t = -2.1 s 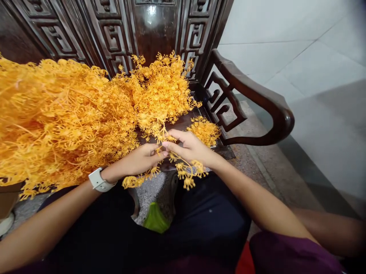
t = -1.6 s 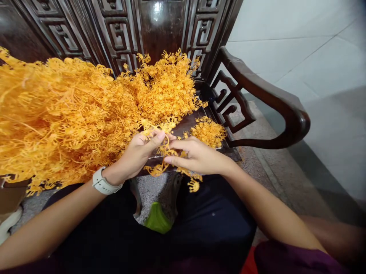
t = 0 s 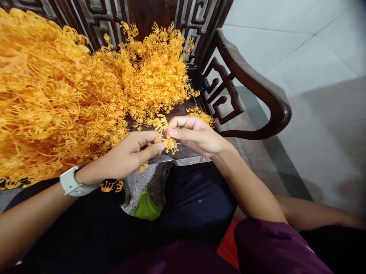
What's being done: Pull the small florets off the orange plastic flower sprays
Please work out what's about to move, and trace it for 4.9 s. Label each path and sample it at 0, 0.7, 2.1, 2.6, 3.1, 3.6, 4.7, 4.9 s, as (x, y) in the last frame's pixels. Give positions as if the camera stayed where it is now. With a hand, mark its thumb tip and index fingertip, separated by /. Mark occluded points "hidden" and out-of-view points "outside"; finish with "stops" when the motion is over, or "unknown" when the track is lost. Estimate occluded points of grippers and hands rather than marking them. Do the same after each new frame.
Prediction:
orange plastic flower spray: (150, 156) (146, 153) (130, 151) (134, 159) (134, 162) (134, 162) (138, 168) (137, 172)
small orange floret: hidden hidden (188, 114) (202, 111) (189, 112) hidden hidden hidden
small orange floret: hidden hidden hidden hidden hidden hidden (165, 136) (166, 144)
right hand: (168, 135)/(170, 137) (169, 131)/(163, 128) (185, 117)/(186, 118) (203, 110)/(204, 111) (192, 109)/(192, 111) (158, 133)/(159, 130) (165, 137)/(164, 138) (168, 147)/(165, 143)

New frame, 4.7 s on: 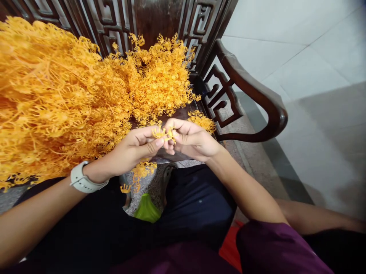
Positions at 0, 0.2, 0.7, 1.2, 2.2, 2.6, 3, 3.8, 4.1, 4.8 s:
orange plastic flower spray: (146, 164) (146, 167) (140, 168) (138, 161) (152, 142) (149, 169) (139, 187) (138, 156) (143, 154) (149, 147)
small orange floret: (171, 135) (173, 142) (190, 157) (199, 116) hidden hidden hidden hidden hidden hidden
small orange floret: hidden hidden hidden hidden (166, 130) (173, 144) (179, 170) (209, 118) (200, 115) hidden
left hand: (168, 142)/(170, 150) (169, 149)/(168, 158) (159, 139)/(150, 150) (161, 132)/(160, 141) (162, 141)/(161, 140) (172, 153)/(166, 163) (171, 178)/(164, 190) (153, 119)/(155, 125) (148, 118)/(155, 120) (155, 126)/(158, 124)
right hand: (172, 135)/(170, 137) (175, 144)/(171, 142) (185, 164)/(185, 166) (199, 119)/(198, 118) (164, 136)/(167, 138) (172, 142)/(171, 143) (179, 168)/(179, 167) (210, 118)/(209, 119) (202, 117)/(202, 116) (162, 127)/(165, 130)

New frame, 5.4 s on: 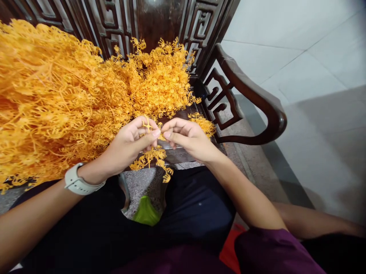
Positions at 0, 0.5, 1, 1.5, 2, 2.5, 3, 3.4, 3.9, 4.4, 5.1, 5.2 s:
orange plastic flower spray: (153, 152) (155, 150) (140, 179) (148, 152) (157, 143) (161, 144) (166, 155) (173, 156) (165, 159) (175, 151) (174, 189) (173, 189)
small orange floret: hidden hidden (174, 153) (194, 110) (205, 119) hidden hidden hidden hidden hidden hidden hidden
small orange floret: hidden hidden hidden hidden hidden hidden hidden hidden hidden (150, 130) (198, 121) (202, 120)
left hand: (164, 133)/(158, 132) (162, 134)/(159, 135) (169, 154)/(159, 173) (158, 127)/(157, 141) (162, 137)/(166, 130) (170, 140)/(168, 134) (165, 136)/(159, 142) (169, 141)/(162, 145) (167, 145)/(159, 152) (156, 128)/(157, 129) (194, 126)/(197, 123) (200, 124)/(202, 122)
right hand: (161, 136)/(163, 134) (162, 139)/(164, 140) (170, 156)/(171, 157) (196, 110)/(194, 109) (206, 121)/(205, 119) (162, 148)/(159, 144) (165, 136)/(166, 134) (165, 141)/(167, 142) (165, 146)/(168, 148) (174, 124)/(176, 126) (157, 210)/(165, 210) (158, 208)/(166, 208)

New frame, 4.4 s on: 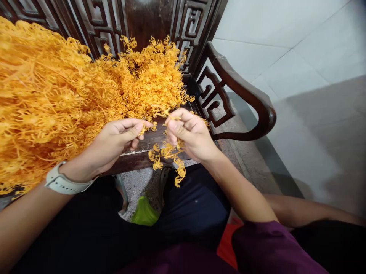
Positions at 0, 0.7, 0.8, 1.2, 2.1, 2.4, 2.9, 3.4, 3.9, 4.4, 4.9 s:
orange plastic flower spray: (168, 151) (169, 189) (168, 189) (169, 183) (170, 147) (157, 151) (158, 152) (162, 156) (162, 161) (164, 164) (166, 160)
small orange floret: (142, 130) (192, 120) (196, 118) hidden hidden hidden hidden hidden hidden hidden hidden
left hand: (148, 128)/(149, 129) (188, 124)/(191, 122) (194, 123)/(196, 120) (201, 120)/(206, 115) (174, 159)/(169, 151) (159, 139)/(156, 153) (154, 134)/(151, 147) (155, 137)/(152, 150) (155, 140)/(149, 154) (157, 145)/(150, 158) (159, 144)/(155, 158)
right hand: (166, 123)/(169, 125) (152, 211)/(161, 211) (154, 209)/(162, 209) (155, 203)/(161, 204) (171, 120)/(171, 122) (163, 125)/(164, 128) (156, 141)/(160, 130) (155, 145)/(160, 130) (154, 147)/(163, 132) (156, 143)/(169, 132) (156, 137)/(169, 129)

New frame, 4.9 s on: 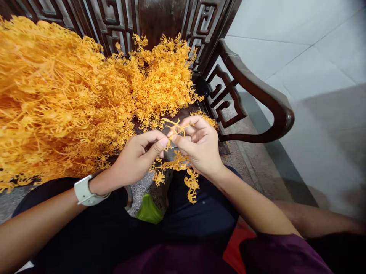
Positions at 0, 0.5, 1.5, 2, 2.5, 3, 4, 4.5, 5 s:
orange plastic flower spray: (177, 158) (176, 150) (175, 157) (171, 158) (167, 131) (177, 136) (206, 144) (216, 139) (197, 137)
small orange floret: hidden hidden hidden hidden hidden hidden (173, 115) (203, 113) hidden
left hand: (171, 142)/(166, 156) (171, 141)/(170, 145) (164, 150)/(165, 158) (162, 146)/(161, 153) (162, 112)/(162, 117) (171, 116)/(162, 122) (173, 117)/(173, 119) (205, 115)/(204, 117) (195, 143)/(183, 146)
right hand: (169, 134)/(181, 128) (175, 141)/(180, 122) (169, 153)/(173, 135) (168, 151)/(169, 149) (160, 114)/(170, 105) (164, 121)/(169, 109) (219, 109)/(219, 98) (226, 109)/(227, 100) (204, 101)/(211, 96)

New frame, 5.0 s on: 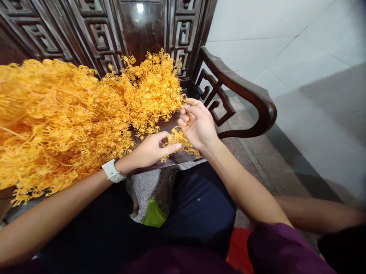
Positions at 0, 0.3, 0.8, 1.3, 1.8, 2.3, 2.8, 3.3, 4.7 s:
orange plastic flower spray: (182, 139) (163, 141) (145, 131) (155, 158) (144, 156) (150, 148) (141, 153) (143, 155) (151, 151)
small orange floret: hidden hidden hidden hidden hidden (154, 140) (162, 126) (197, 116) hidden
left hand: (180, 145)/(172, 148) (159, 144)/(156, 145) (137, 126)/(135, 130) (162, 132)/(168, 133) (155, 126)/(153, 131) (155, 135)/(153, 146) (144, 125)/(141, 135) (142, 121)/(144, 128) (158, 142)/(154, 142)
right hand: (183, 107)/(190, 102) (171, 109)/(177, 105) (168, 117)/(171, 109) (161, 142)/(149, 117) (151, 133)/(157, 119) (152, 138)/(153, 126) (160, 127)/(160, 113) (199, 118)/(199, 117) (163, 124)/(164, 127)

